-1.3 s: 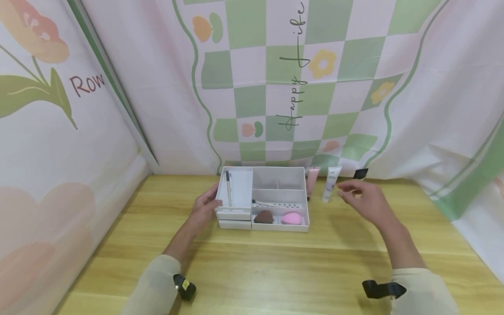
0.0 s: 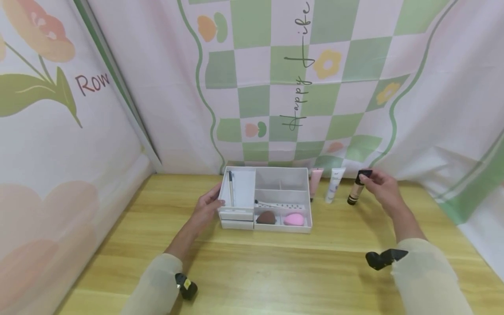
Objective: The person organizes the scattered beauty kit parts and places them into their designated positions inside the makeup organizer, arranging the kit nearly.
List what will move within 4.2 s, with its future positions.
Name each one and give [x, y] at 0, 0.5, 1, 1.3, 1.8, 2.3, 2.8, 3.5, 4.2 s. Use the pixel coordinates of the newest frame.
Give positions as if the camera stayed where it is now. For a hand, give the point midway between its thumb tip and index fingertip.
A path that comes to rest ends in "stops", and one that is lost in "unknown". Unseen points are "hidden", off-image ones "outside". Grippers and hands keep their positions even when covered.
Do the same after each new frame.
black and beige foundation tube: [358, 187] [358, 185] [364, 174] [366, 165] [345, 157] [303, 159] [274, 167] [264, 180] [263, 179]
right hand: [369, 176] [373, 176] [379, 165] [382, 154] [361, 145] [316, 146] [285, 155] [275, 174] [280, 164]

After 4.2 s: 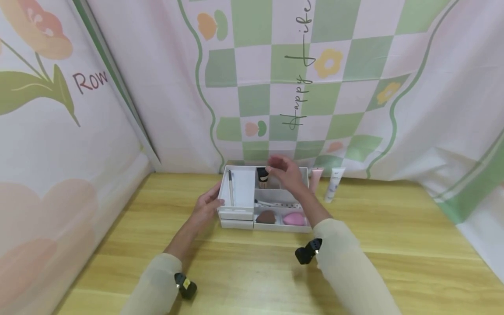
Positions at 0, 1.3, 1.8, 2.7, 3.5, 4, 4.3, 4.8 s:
white cream tube: [334, 184] [334, 184] [334, 185] [334, 185] [339, 164] [325, 149] [305, 153] [288, 170]
right hand: [280, 163] [356, 164] [347, 174] [346, 175] [350, 152] [334, 139] [314, 144] [297, 161]

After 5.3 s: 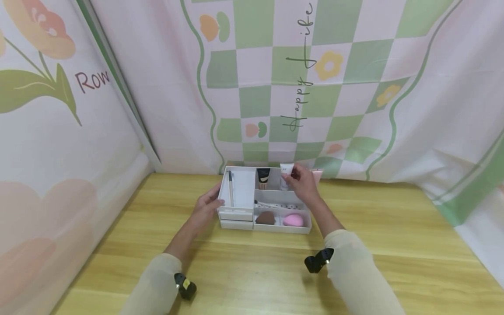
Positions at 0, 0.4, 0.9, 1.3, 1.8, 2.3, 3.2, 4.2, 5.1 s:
right hand: [295, 173] [295, 177] [295, 177] [296, 172] [302, 163] [326, 155] [328, 173] [332, 159] [319, 160]

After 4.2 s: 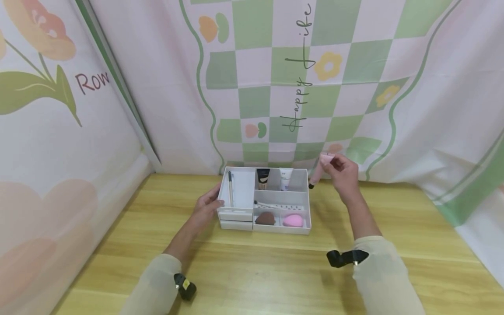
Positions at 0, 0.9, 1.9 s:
pink tube with black cap: [319, 171] [307, 172] [303, 181]
right hand: [332, 159] [319, 161] [313, 176]

